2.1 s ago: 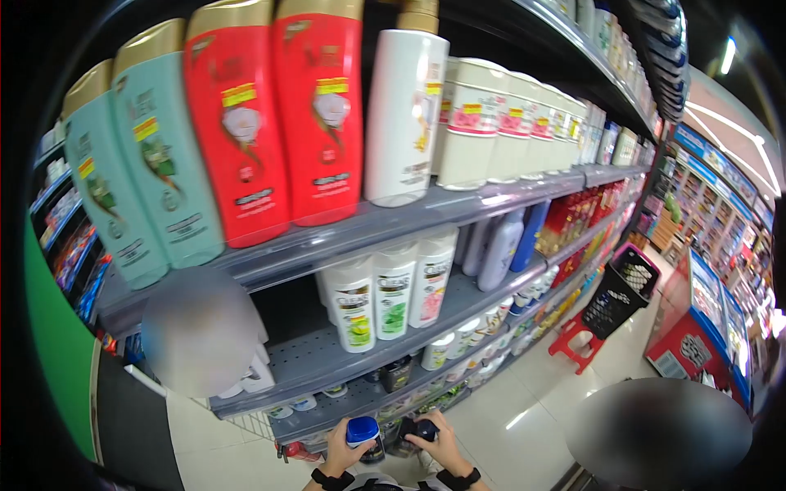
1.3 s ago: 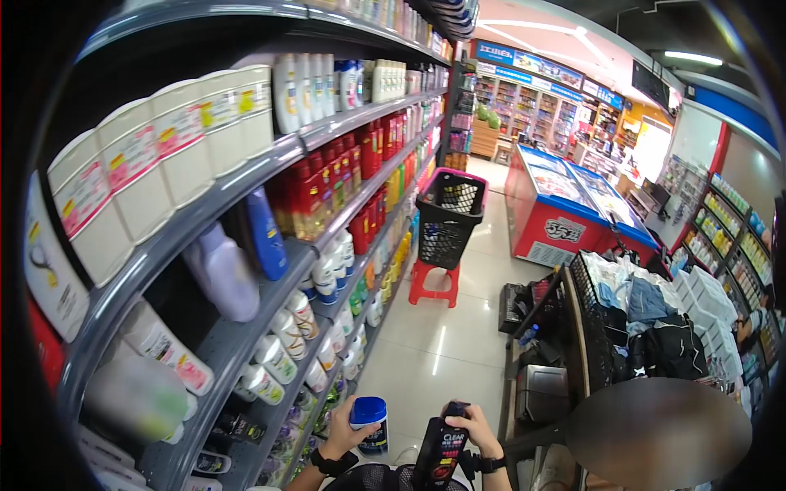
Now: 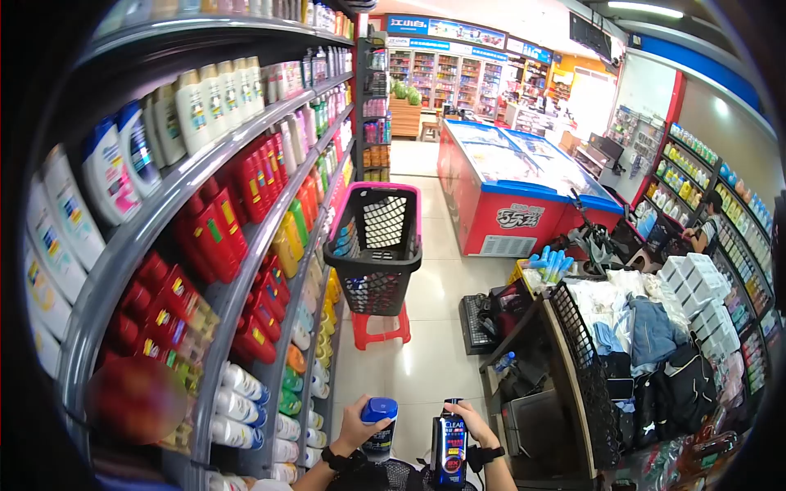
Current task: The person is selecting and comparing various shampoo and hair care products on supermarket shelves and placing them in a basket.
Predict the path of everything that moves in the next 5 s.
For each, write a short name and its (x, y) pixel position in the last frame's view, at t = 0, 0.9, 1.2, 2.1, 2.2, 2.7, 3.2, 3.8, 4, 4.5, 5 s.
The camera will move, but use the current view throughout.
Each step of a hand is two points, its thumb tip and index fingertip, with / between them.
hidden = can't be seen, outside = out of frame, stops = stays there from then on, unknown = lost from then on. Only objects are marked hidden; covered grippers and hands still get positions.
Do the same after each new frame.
white shampoo bottle with blue cap: (378, 425) (475, 293) (474, 283) (405, 229) (394, 243) (399, 284) (395, 250) (405, 280) (398, 284) (385, 292) (384, 288)
dark Clear pump bottle with red label: (451, 447) (525, 295) (516, 278) (487, 181) (477, 174) (419, 183) (393, 231) (399, 250) (399, 250) (398, 251) (389, 256)
left hand: (391, 419)/(379, 407) (500, 246)/(491, 245) (498, 233)/(490, 232) (417, 178)/(406, 180) (402, 191)/(391, 194) (400, 220)/(390, 230) (398, 196)/(387, 198) (403, 244)/(393, 247) (396, 249)/(388, 252) (385, 256)/(379, 262) (386, 253)/(379, 259)
right hand: (449, 403)/(447, 411) (521, 258)/(518, 264) (509, 244)/(504, 250) (487, 162)/(488, 163) (479, 157)/(480, 157) (417, 166)/(418, 167) (393, 221)/(391, 217) (404, 242)/(395, 238) (403, 242)/(394, 238) (400, 242)/(394, 238) (392, 249)/(387, 247)

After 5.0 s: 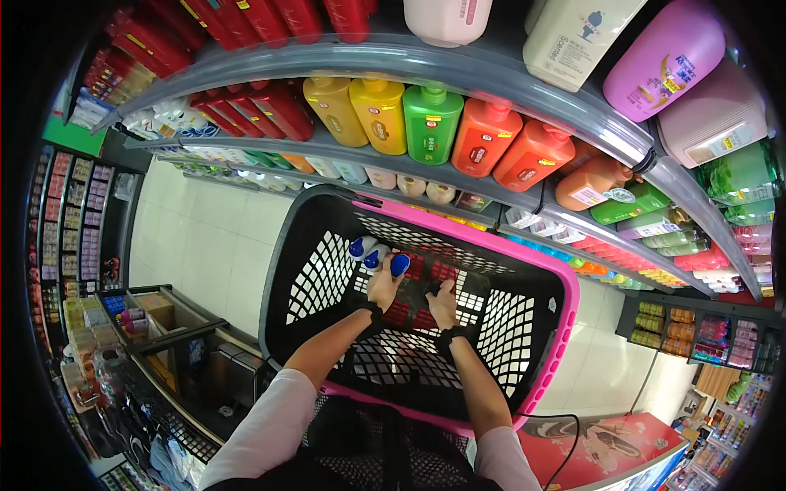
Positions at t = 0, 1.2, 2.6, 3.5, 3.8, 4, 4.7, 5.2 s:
dark Clear pump bottle with red label: (434, 286) (414, 281) (414, 281) hidden hidden hidden hidden hidden
left hand: (402, 276)/(391, 258) (390, 301)/(392, 275) (318, 317)/(320, 305) (258, 385)/(248, 377) (240, 386)/(236, 374) (232, 379)/(234, 364) (192, 377)/(195, 367) (171, 334)/(175, 329)
right hand: (426, 292)/(441, 284) (421, 318)/(438, 300) (426, 335)/(429, 332) (330, 382)/(334, 365) (268, 405)/(270, 379) (207, 400)/(203, 380) (174, 388)/(172, 375) (151, 344)/(150, 335)

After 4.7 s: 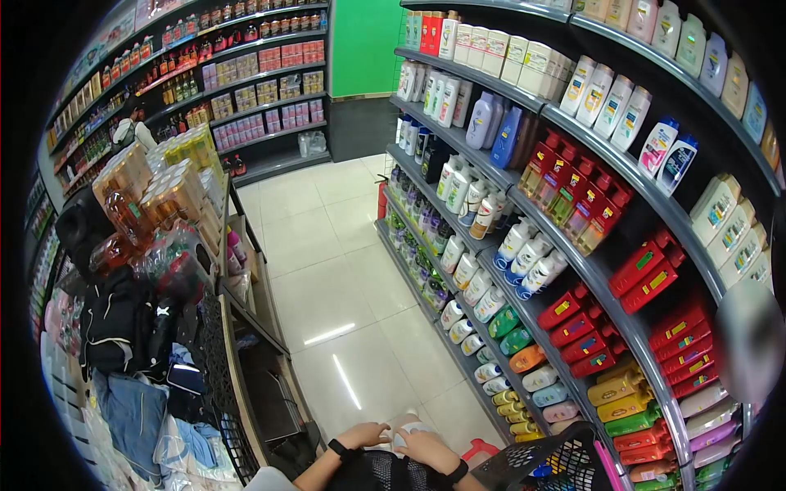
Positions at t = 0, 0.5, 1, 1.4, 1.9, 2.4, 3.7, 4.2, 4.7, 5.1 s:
dark Clear pump bottle with green label: hidden (435, 161) (435, 161) (435, 161) (436, 151) (423, 157) (423, 191) (387, 234) (373, 261) (355, 292)
left hand: (390, 440)/(387, 427) (380, 370)/(377, 365) (406, 252)/(402, 246) (410, 231)/(408, 231) (437, 140)/(430, 129) (422, 136)/(417, 128) (401, 154)/(414, 159) (370, 185)/(391, 191) (360, 213)/(381, 223) (358, 236)/(377, 256)
right hand: (395, 448)/(400, 432) (377, 368)/(373, 353) (407, 251)/(407, 241) (432, 241)/(436, 243) (423, 197)/(430, 197) (414, 171)/(423, 173) (420, 152)/(426, 160) (404, 197)/(413, 204) (389, 232)/(399, 237) (356, 282)/(364, 283)

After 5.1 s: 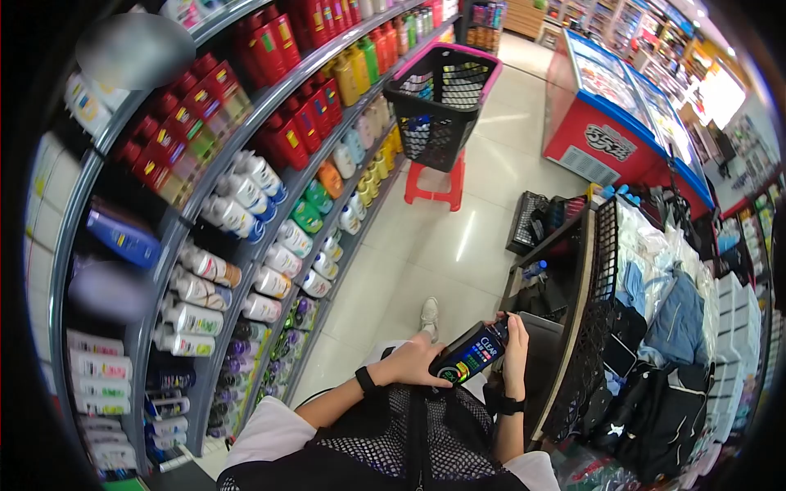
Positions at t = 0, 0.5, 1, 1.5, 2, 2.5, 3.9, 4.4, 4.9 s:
dark Clear pump bottle with green label: (470, 354) (458, 312) (396, 248) (327, 172) (357, 122) (418, 33) (434, 99) hidden hidden
left hand: (447, 384)/(441, 349) (438, 341)/(433, 304) (383, 280)/(377, 256) (324, 201)/(324, 186) (347, 149)/(352, 134) (398, 104)/(394, 105) (416, 126)/(407, 133) (429, 147)/(420, 157) (416, 213)/(409, 213)
right hand: (513, 317)/(498, 316) (496, 273)/(487, 278) (417, 208)/(423, 216) (331, 133)/(339, 135) (362, 96)/(368, 96) (424, 23)/(429, 22) (434, 100)/(438, 95) (391, 46)/(390, 42) (406, 183)/(394, 186)

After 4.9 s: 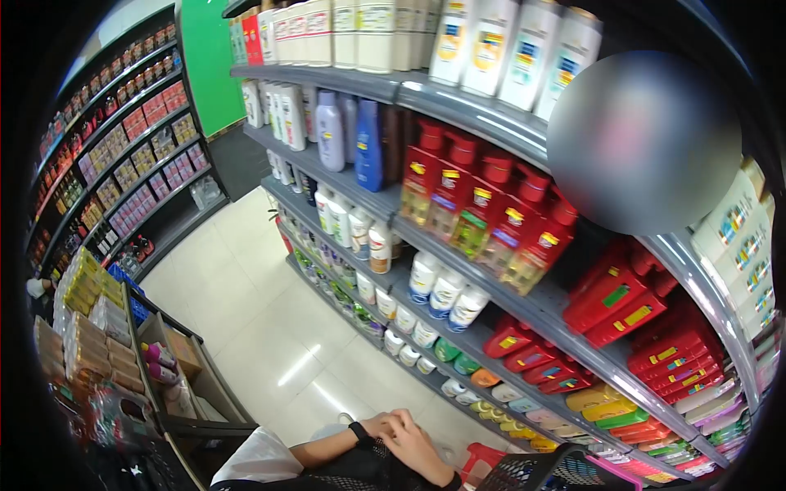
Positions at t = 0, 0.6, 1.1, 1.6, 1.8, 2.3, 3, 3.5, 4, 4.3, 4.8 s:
white Clear pump bottle with lime label: (327, 210) (327, 210) (327, 210) (327, 210) (327, 210) (320, 182) (309, 172) (290, 175) (276, 203) (278, 215) (278, 240)
white Clear pump bottle with mint label: (341, 220) (341, 220) (341, 220) (341, 220) (341, 220) (324, 171) (320, 175) (289, 189) (261, 203) (265, 218) (268, 263)
left hand: (400, 436)/(406, 429) (302, 384)/(305, 380) (273, 301)/(273, 302) (301, 191)/(302, 184) (313, 180)/(314, 173) (320, 181)/(325, 173) (307, 167)/(312, 164) (297, 156)/(301, 161) (285, 178)/(285, 193) (285, 193)/(292, 212) (283, 225)/(287, 246)
right hand: (383, 434)/(385, 422) (263, 337)/(263, 330) (263, 256)/(265, 249) (303, 225)/(308, 217) (311, 199)/(323, 189) (330, 175)/(338, 174) (323, 171)/(323, 171) (283, 156)/(282, 154) (268, 164)/(270, 166) (277, 187)/(279, 192) (255, 250)/(290, 261)

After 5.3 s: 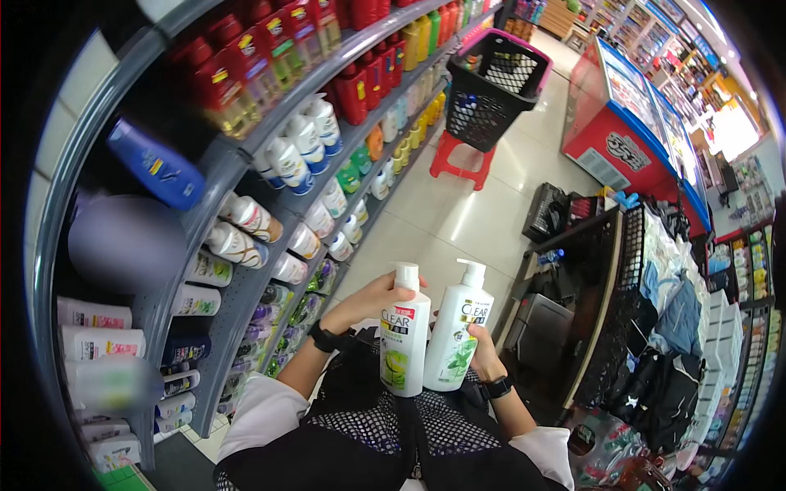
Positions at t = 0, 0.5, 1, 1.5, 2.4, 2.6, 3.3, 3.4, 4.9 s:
white Clear pump bottle with lime label: (403, 339) (470, 310) (532, 246) (562, 162) (589, 94) (592, 96) (569, 64) (564, 61) (576, 52)
white Clear pump bottle with mint label: (457, 335) (498, 323) (553, 275) (576, 194) (601, 111) (606, 110) (582, 80) (577, 78) (564, 54)
left hand: (409, 295)/(419, 289) (490, 280)/(492, 274) (556, 204)/(552, 219) (575, 130)/(576, 146) (595, 71)/(587, 77) (600, 73)/(588, 79) (565, 45)/(563, 51) (556, 42)/(556, 48) (561, 38)/(564, 42)
right hand: (464, 331)/(449, 315) (530, 301)/(511, 295) (592, 254)/(576, 245) (602, 177)/(589, 173) (614, 94)/(605, 94) (617, 93)/(609, 93) (585, 60)/(578, 65) (579, 58)/(572, 63) (559, 37)/(559, 42)

